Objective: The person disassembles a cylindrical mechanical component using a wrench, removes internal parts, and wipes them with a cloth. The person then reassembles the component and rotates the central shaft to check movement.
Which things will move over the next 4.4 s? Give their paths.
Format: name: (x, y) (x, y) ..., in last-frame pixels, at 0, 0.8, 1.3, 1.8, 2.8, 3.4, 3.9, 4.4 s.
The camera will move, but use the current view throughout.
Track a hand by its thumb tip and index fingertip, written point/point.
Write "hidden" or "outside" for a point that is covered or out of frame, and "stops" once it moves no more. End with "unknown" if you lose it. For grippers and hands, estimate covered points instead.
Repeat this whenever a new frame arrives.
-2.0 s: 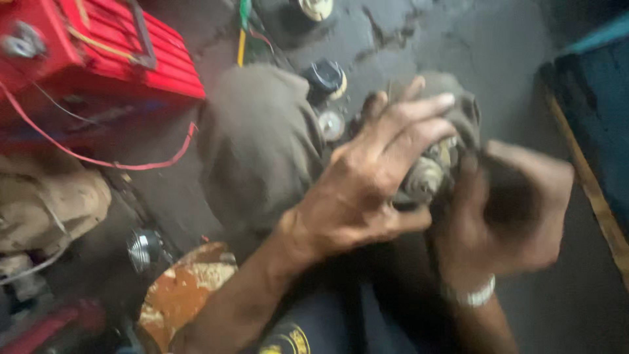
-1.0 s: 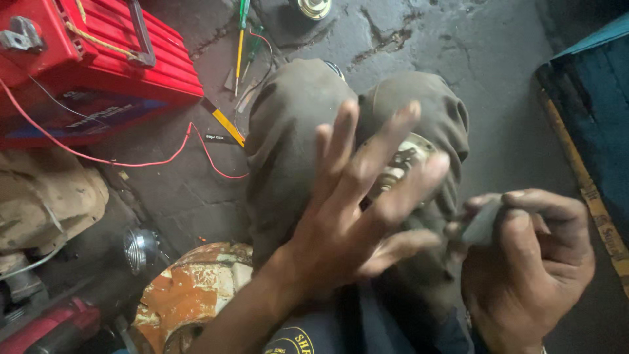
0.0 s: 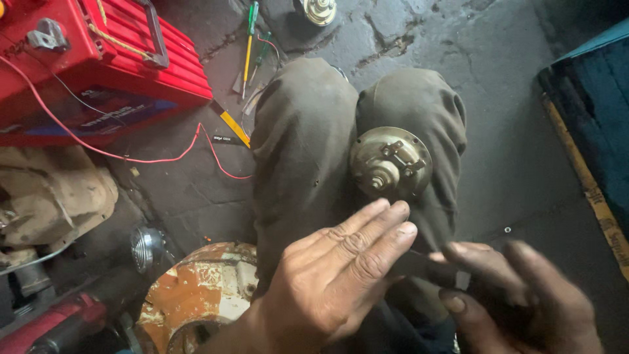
round metal horn housing: (390, 164) (390, 164) (418, 162) (415, 170) (414, 167) (417, 166) (427, 157) (416, 161)
small dark sandpaper piece: (432, 270) (419, 281) (481, 202) (460, 167) (447, 153) (451, 150) (461, 149) (446, 172)
left hand: (384, 262)/(405, 223) (433, 305)/(431, 279) (410, 189)/(461, 134) (445, 194)/(421, 111) (418, 208)/(443, 113) (415, 209)/(431, 115) (405, 205)/(428, 105) (403, 207)/(435, 111)
right hand: (457, 295)/(502, 235) (437, 290)/(450, 264) (486, 209)/(493, 184) (468, 176)/(479, 169) (447, 159)/(473, 154) (447, 161)/(474, 164) (452, 161)/(478, 164) (437, 171)/(466, 178)

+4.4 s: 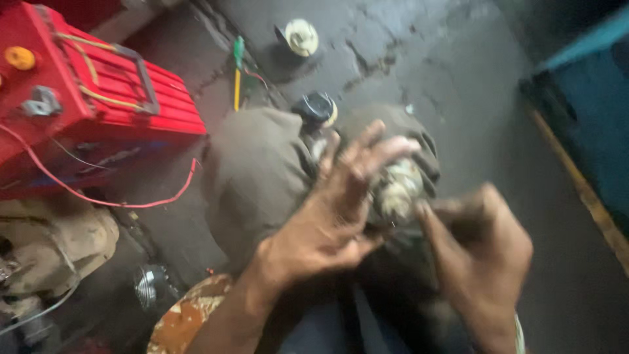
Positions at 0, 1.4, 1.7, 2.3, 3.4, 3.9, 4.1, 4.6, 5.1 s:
round metal horn housing: (398, 192) (391, 186) (395, 185) (394, 183) (392, 175) (397, 169) (389, 182) (388, 182) (378, 185)
small dark sandpaper piece: (425, 204) (408, 166) (424, 172) hidden hidden hidden hidden (467, 201) (435, 198)
left hand: (388, 238)/(401, 155) (386, 232)/(397, 142) (407, 228)/(392, 138) (405, 218)/(377, 139) (402, 213)/(378, 139) (401, 214)/(372, 142) (403, 210)/(370, 142) (417, 221)/(392, 148) (397, 228)/(378, 153)
right hand: (416, 203)/(443, 208) (423, 176)/(458, 180) (432, 178)/(441, 171) (427, 195)/(427, 171) (421, 210)/(421, 181) (432, 197)/(432, 171) (420, 213)/(417, 184) (467, 210)/(472, 191) (449, 215)/(461, 184)

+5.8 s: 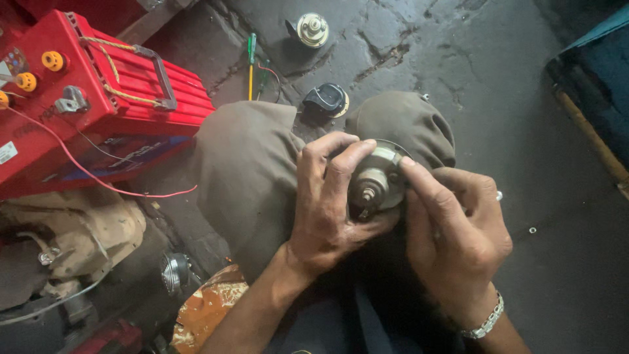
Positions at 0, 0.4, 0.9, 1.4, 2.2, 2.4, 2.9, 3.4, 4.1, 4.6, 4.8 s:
round metal horn housing: (377, 179) (375, 179) (374, 180) (372, 178) (386, 151) (383, 152) (383, 148) (381, 147) (383, 147) (385, 153) (396, 157)
small dark sandpaper piece: (405, 175) (395, 159) hidden hidden (439, 141) (427, 142) (418, 112) (421, 147) (425, 144) (415, 116) (434, 150)
left hand: (398, 207)/(367, 141) (398, 207)/(368, 141) (394, 208)/(365, 138) (396, 212)/(367, 144) (407, 176)/(373, 112) (405, 174)/(373, 107) (399, 171)/(372, 112) (401, 167)/(375, 105) (399, 168)/(377, 104) (401, 183)/(395, 109) (398, 188)/(403, 117)
right hand: (410, 183)/(412, 163) (413, 177)/(407, 155) (421, 190)/(411, 165) (417, 177)/(405, 152) (447, 146)/(456, 133) (428, 139)/(440, 135) (416, 119)/(432, 124) (416, 135)/(432, 139) (420, 136)/(438, 139) (422, 123)/(446, 134) (428, 143)/(446, 149)

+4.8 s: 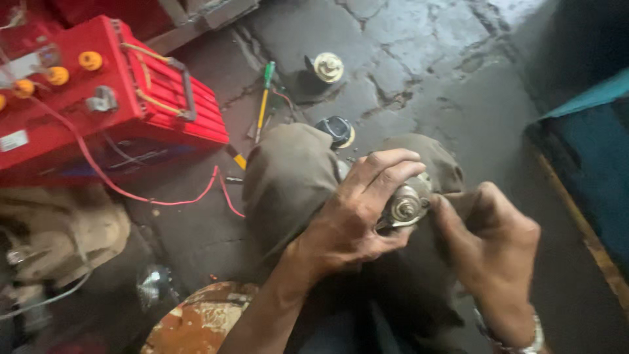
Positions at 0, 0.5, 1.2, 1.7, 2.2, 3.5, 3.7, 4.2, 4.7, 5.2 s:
round metal horn housing: (408, 201) (398, 206) (400, 200) (402, 206) (401, 203) (411, 201) (402, 202) (413, 207) (405, 207) (406, 215)
small dark sandpaper piece: (437, 198) (426, 175) (429, 175) (438, 200) (429, 171) (445, 204) (443, 185) (442, 194) (440, 196) (437, 204)
left hand: (405, 228)/(419, 168) (401, 230)/(418, 171) (400, 229)/(415, 167) (397, 233)/(415, 168) (404, 238)/(420, 172) (405, 229)/(414, 165) (403, 232)/(416, 160) (434, 239)/(418, 162) (415, 246)/(410, 174) (422, 239)/(408, 177)
right hand: (433, 191)/(448, 198) (427, 183)/(448, 192) (428, 182)/(450, 189) (431, 192)/(455, 202) (429, 179)/(452, 182) (436, 202)/(466, 213) (431, 194)/(455, 199) (440, 193)/(452, 199) (437, 198)/(446, 196) (437, 203)/(444, 200)

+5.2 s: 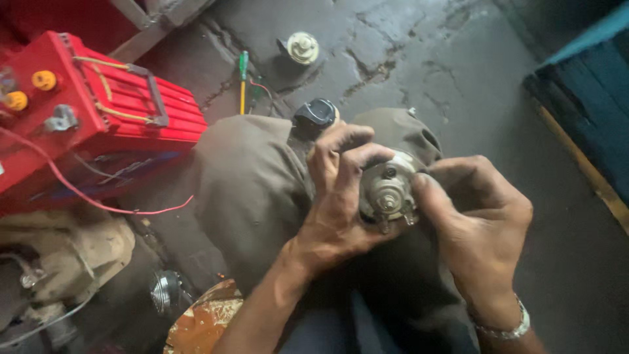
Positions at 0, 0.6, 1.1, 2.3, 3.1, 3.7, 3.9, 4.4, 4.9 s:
round metal horn housing: (389, 191) (401, 196) (399, 192) (407, 196) (408, 208) (411, 217) (417, 220) (410, 217) (419, 221)
small dark sandpaper piece: (422, 174) (422, 172) (423, 165) (447, 186) (403, 182) hidden hidden hidden (451, 221)
left hand: (411, 213)/(385, 149) (416, 225)/(404, 155) (413, 224)/(398, 156) (416, 230)/(411, 159) (413, 239)/(418, 166) (417, 247)/(431, 176) (408, 246)/(427, 178) (416, 247)/(432, 173) (418, 251)/(424, 183)
right hand: (421, 173)/(429, 169) (421, 178)/(435, 172) (421, 166)/(436, 166) (459, 187)/(463, 182) (433, 199)/(417, 187) (441, 201)/(419, 188) (432, 204)/(417, 193) (447, 212)/(418, 195) (486, 220)/(462, 205)

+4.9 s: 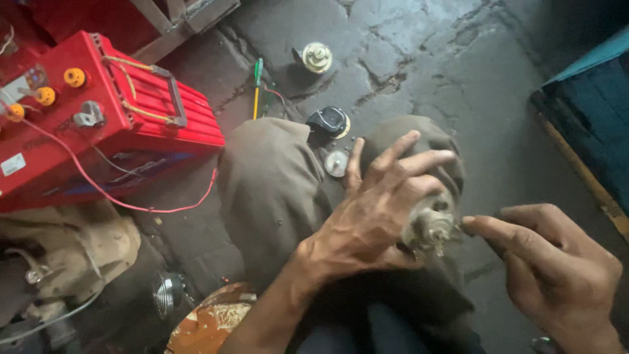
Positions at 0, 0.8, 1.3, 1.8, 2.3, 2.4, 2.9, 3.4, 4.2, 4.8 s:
round metal horn housing: (430, 224) (424, 221) (405, 194) (390, 205) (398, 207) (395, 198) (399, 192) (403, 186) (403, 174) (403, 173)
small dark sandpaper piece: (462, 225) (468, 222) (426, 193) (417, 212) (420, 187) (419, 207) (419, 194) (424, 188) (425, 173) (423, 161)
left hand: (429, 253)/(437, 186) (440, 231)/(434, 175) (401, 238)/(433, 193) (407, 229)/(389, 171) (418, 218)/(404, 181) (422, 219)/(408, 183) (420, 205)/(399, 171) (416, 191)/(403, 171) (401, 170)/(397, 165) (403, 159)/(400, 156)
right hand: (497, 225)/(473, 210) (484, 218)/(487, 208) (438, 213)/(443, 191) (427, 209)/(430, 202) (422, 197)/(433, 201) (420, 199)/(429, 204) (420, 196)/(436, 197) (427, 188)/(439, 202) (421, 176)/(436, 190) (424, 171)/(438, 185)

